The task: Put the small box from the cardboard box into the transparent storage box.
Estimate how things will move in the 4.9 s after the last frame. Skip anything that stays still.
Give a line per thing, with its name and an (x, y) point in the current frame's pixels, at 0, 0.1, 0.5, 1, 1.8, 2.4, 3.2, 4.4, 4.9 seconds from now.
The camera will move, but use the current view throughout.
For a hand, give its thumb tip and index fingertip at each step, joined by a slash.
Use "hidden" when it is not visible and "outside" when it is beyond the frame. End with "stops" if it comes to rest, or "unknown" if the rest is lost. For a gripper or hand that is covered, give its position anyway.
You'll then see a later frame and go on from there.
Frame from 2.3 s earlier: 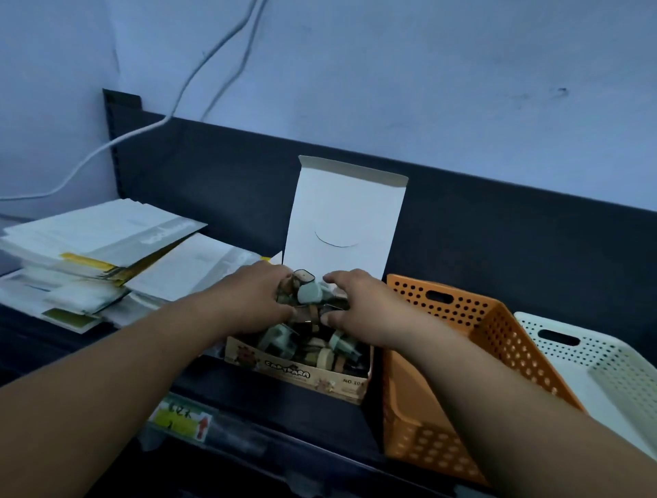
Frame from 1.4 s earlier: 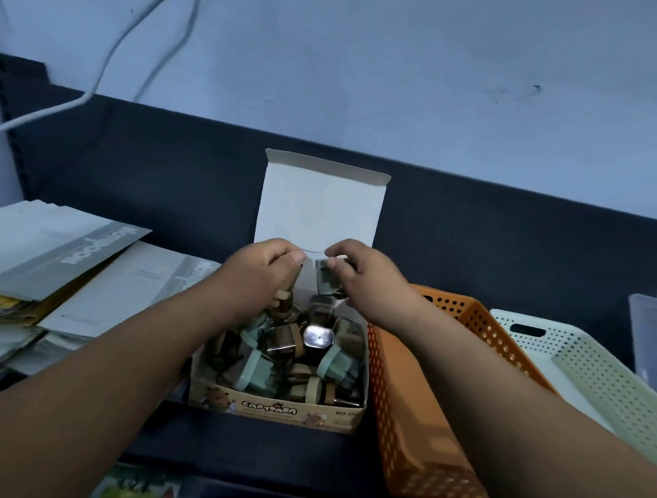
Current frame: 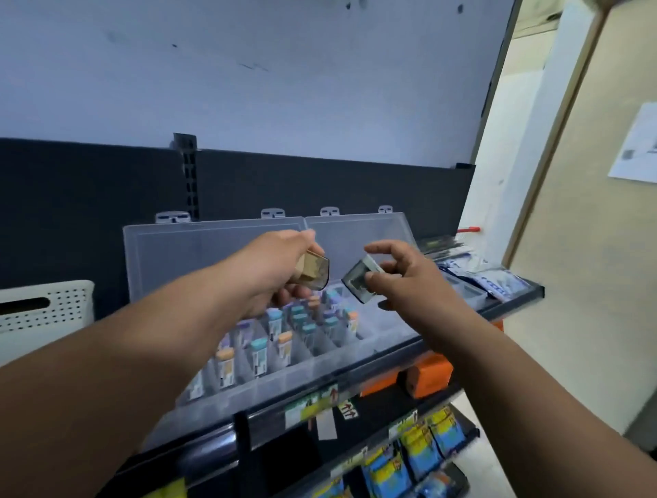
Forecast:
small tan-lidded box: (312, 269) (326, 256) (358, 240) hidden hidden hidden hidden hidden hidden
small green-lidded box: (362, 278) (373, 264) (388, 256) (371, 268) hidden hidden hidden hidden hidden
left hand: (311, 234)/(321, 251) (335, 240)/(336, 240) (366, 251)/(356, 243) (354, 274)/(344, 269) (334, 272)/(311, 248) outside unknown
right hand: (364, 272)/(359, 252) (377, 254)/(369, 236) (394, 262)/(386, 243) (368, 281)/(364, 269) (333, 273)/(319, 252) outside unknown

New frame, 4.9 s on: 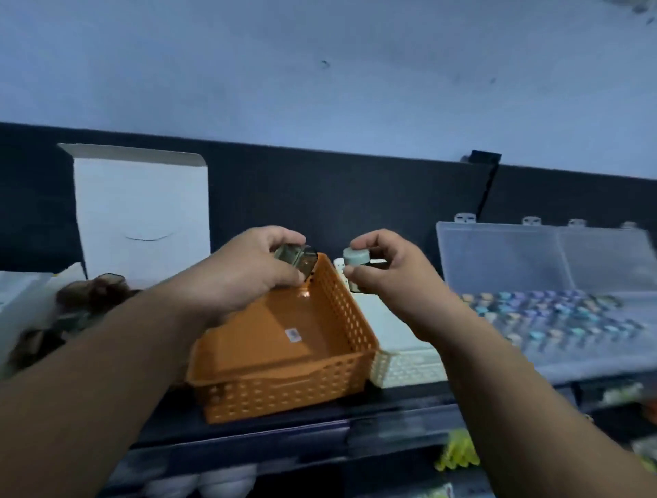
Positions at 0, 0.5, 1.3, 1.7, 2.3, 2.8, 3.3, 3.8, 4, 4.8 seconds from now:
small green-lidded box: (296, 259) (602, 309) outside (650, 285) (612, 299) stops
small green-lidded box: (357, 267) outside outside outside (634, 302) (627, 300) stops
left hand: (311, 271)/(316, 238) outside outside outside (653, 310)/(630, 289) (654, 305)/(633, 285) outside/(630, 255) (648, 408)/(596, 335) (623, 477)/(547, 384) (213, 363)/(143, 308)
right hand: (344, 270)/(349, 250) outside outside outside outside/(644, 293) outside/(643, 288) (656, 292)/(629, 263) (634, 400)/(579, 331) (603, 439)/(536, 351) (254, 314)/(224, 262)

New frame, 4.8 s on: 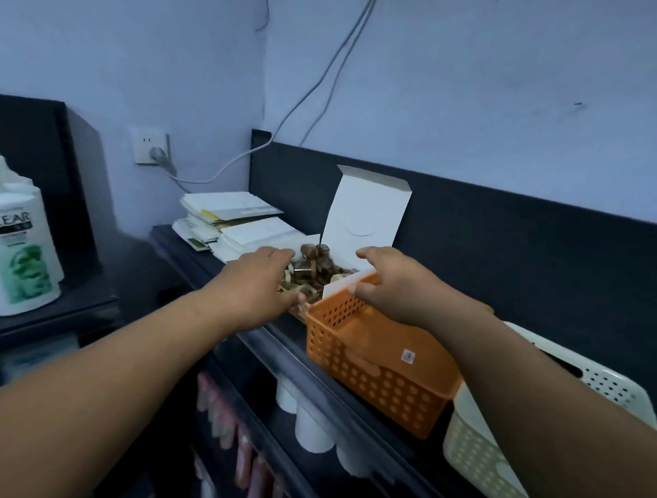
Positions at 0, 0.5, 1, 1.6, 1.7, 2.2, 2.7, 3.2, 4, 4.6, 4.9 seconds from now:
small brown-lidded box: hidden hidden (296, 243) (348, 241) (380, 266) hidden hidden hidden hidden hidden hidden
small brown-lidded box: hidden hidden (307, 231) (360, 235) (404, 277) hidden hidden hidden hidden hidden hidden
left hand: (307, 292)/(297, 245) (309, 264)/(315, 245) (311, 265)/(314, 256) (375, 256)/(388, 243) (410, 285)/(425, 268) unknown
right hand: (346, 281)/(355, 244) (315, 260)/(325, 245) (328, 260)/(328, 248) (398, 277)/(407, 246) (440, 318)/(451, 286) unknown

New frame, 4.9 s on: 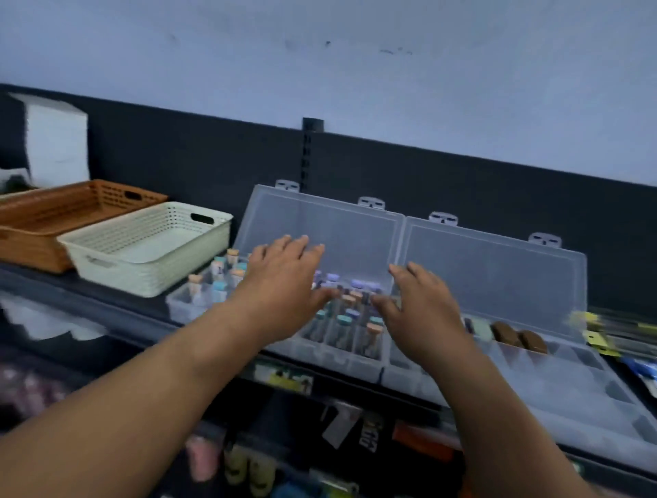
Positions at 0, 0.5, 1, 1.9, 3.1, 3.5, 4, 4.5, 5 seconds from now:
small beige-lidded box: hidden hidden hidden hidden (28, 190) (27, 188) (22, 172) (20, 155) (101, 233)
small beige-lidded box: hidden hidden hidden hidden (26, 197) (18, 183) (19, 167) (36, 166) (116, 254)
left hand: (339, 281)/(323, 233) outside outside outside (25, 197)/(44, 190) (24, 192)/(46, 184) (20, 171)/(29, 172) (11, 139)/(32, 150) (109, 208)/(107, 221)
right hand: (373, 290)/(390, 260) (97, 279)/(141, 237) outside/(34, 184) (1, 170)/(21, 154) (18, 194)/(23, 186) (13, 184)/(12, 178) (11, 162)/(21, 160) (36, 154)/(35, 151) (123, 247)/(119, 229)

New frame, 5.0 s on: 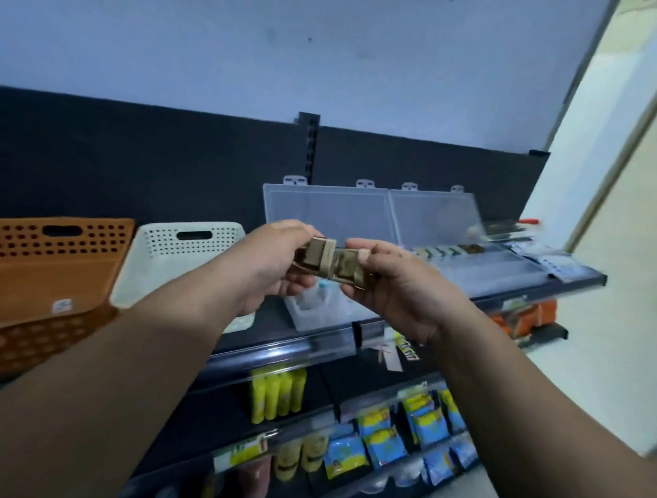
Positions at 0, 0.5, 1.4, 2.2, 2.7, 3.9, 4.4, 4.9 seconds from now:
small beige-lidded box: (316, 256) (466, 277) (490, 237) (469, 250) hidden hidden hidden hidden
small beige-lidded box: (351, 267) (511, 284) (534, 228) (504, 241) hidden hidden hidden hidden
left hand: (309, 230)/(329, 241) (490, 263)/(489, 255) (517, 224)/(517, 219) (501, 251)/(488, 240) (500, 238)/(481, 222) (238, 337)/(135, 272) outside outside
right hand: (354, 259)/(343, 245) (513, 288)/(513, 272) (536, 233)/(537, 218) (500, 249)/(489, 239) (499, 234)/(489, 223) (269, 305)/(233, 249) outside outside

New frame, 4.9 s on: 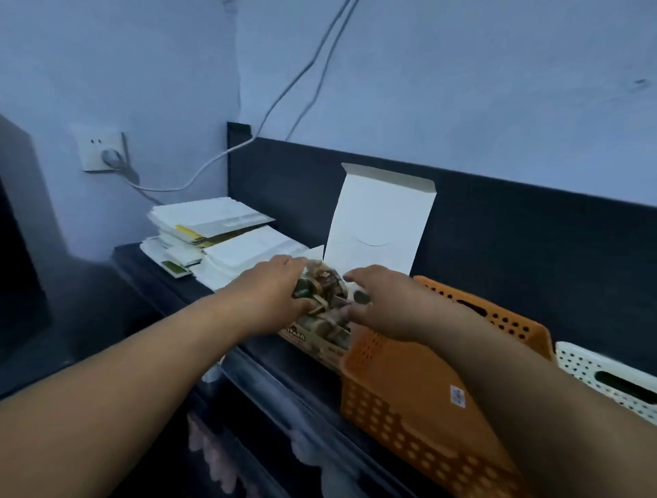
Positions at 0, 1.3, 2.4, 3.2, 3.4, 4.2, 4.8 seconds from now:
small brown-lidded box: hidden (332, 279) outside hidden hidden hidden hidden
left hand: (317, 298)/(312, 253) (331, 276)/(333, 268) outside unknown
right hand: (338, 307)/(340, 274) (345, 281)/(346, 277) unknown

